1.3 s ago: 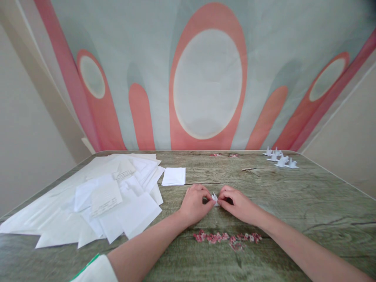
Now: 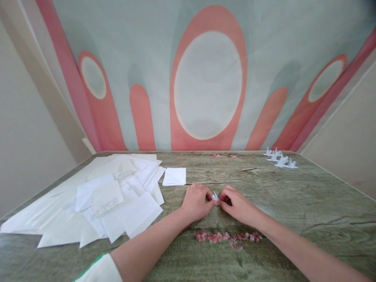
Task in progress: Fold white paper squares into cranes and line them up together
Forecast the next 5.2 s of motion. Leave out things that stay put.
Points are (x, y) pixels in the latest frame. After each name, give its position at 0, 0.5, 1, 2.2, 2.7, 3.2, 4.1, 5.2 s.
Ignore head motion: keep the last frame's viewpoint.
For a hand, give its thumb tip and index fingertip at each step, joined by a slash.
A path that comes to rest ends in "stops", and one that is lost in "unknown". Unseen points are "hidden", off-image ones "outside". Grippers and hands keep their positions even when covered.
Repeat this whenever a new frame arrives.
left hand: (216, 202)/(212, 201) (217, 203)/(211, 200) (215, 202)/(209, 197) (215, 204)/(211, 191) (214, 205)/(213, 192) (210, 204)/(213, 191) (214, 200)/(212, 205) (214, 196)/(218, 199)
right hand: (221, 202)/(222, 203) (219, 201)/(221, 201) (217, 198)/(221, 199) (217, 199)/(215, 196) (215, 200)/(215, 199) (214, 201)/(217, 202) (217, 198)/(217, 202) (221, 193)/(218, 198)

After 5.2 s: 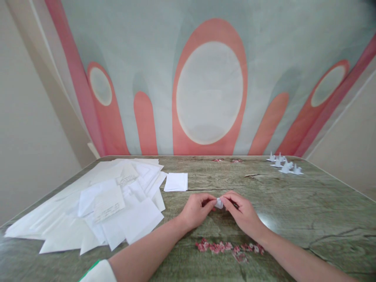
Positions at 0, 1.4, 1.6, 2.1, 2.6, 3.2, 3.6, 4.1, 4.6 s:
left hand: (216, 203)/(220, 206) (215, 205)/(213, 204) (215, 205)/(213, 206) (214, 209)/(216, 206) (215, 209)/(216, 213) (217, 208)/(217, 212) (217, 206)/(217, 209) (215, 203)/(216, 206) (215, 203)/(217, 205)
right hand: (223, 200)/(220, 206) (220, 204)/(220, 206) (221, 205)/(221, 207) (219, 207)/(218, 210) (220, 205)/(219, 208) (220, 203)/(220, 208) (221, 202)/(221, 205) (219, 205)/(218, 204) (218, 204)/(218, 207)

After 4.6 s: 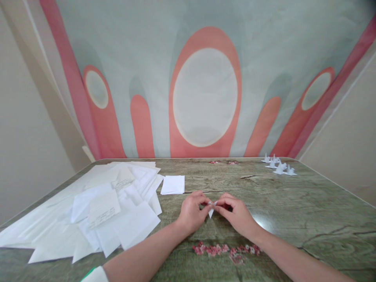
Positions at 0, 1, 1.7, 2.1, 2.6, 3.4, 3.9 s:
white paper crane: (212, 208) (215, 205) (215, 203) (214, 202) (215, 202) (215, 201) (212, 202)
left hand: (212, 205)/(214, 208) (211, 202)/(212, 207) (210, 199)/(212, 205) (210, 201)/(211, 205) (211, 202)/(212, 205) (210, 199)/(214, 201) (207, 202)/(206, 207)
right hand: (215, 207)/(215, 209) (217, 203)/(221, 209) (218, 201)/(221, 208) (220, 199)/(216, 201) (220, 198)/(216, 199) (220, 198)/(218, 203) (218, 203)/(219, 206)

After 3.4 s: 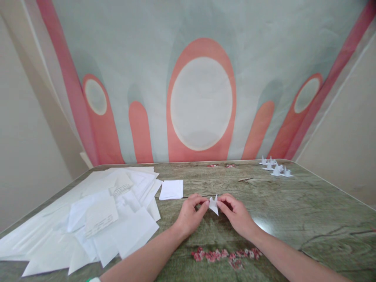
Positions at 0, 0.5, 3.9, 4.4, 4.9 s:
white paper crane: (214, 205) (211, 206) (292, 178) stops
left hand: (209, 203)/(212, 205) (206, 206)/(205, 211) unknown
right hand: (219, 202)/(217, 207) (217, 207)/(218, 210) (296, 182)/(297, 182) unknown

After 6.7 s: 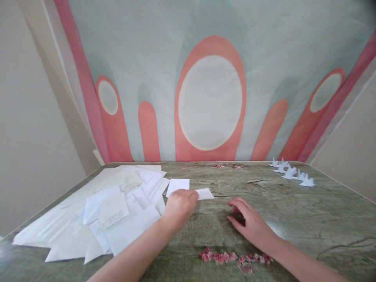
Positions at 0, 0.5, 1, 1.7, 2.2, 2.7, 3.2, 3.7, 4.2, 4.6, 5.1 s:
white paper square: (203, 194) (222, 228) (222, 227) (221, 227) (221, 228) (221, 228) (221, 227) (222, 227) (222, 228) (223, 228) (219, 216)
left hand: (196, 200)/(197, 201) (219, 240)/(216, 245) (214, 224)/(217, 216) outside/(231, 239) stops
right hand: (233, 217)/(228, 207) (234, 239)/(228, 241) (232, 223)/(235, 230) (232, 226)/(233, 230) (234, 227)/(229, 224) (233, 227)/(231, 226) (234, 230)/(232, 228) (235, 233)/(232, 227) (237, 232)/(230, 227) (236, 231)/(228, 226) (234, 230)/(223, 229)

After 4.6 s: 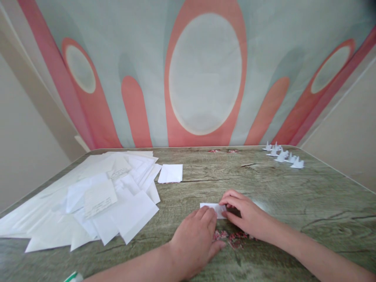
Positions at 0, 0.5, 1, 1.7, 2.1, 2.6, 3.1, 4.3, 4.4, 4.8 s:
white paper square: (214, 209) (210, 199) (211, 199) (211, 201) (211, 200) (211, 201) stops
left hand: (225, 243)/(219, 217) (219, 226)/(216, 208) (214, 220)/(213, 210) (214, 223)/(211, 211) (214, 225)/(215, 210) (212, 222)/(207, 211) (208, 224)/(202, 212) (205, 209)/(202, 197) (205, 209)/(201, 196) (204, 212)/(200, 199)
right hand: (227, 212)/(219, 209) (225, 211)/(214, 211) (220, 215)/(211, 210) (231, 213)/(224, 209) (224, 213)/(216, 210) (226, 215)/(217, 209) (230, 213)/(223, 210) (221, 206)/(216, 198) stops

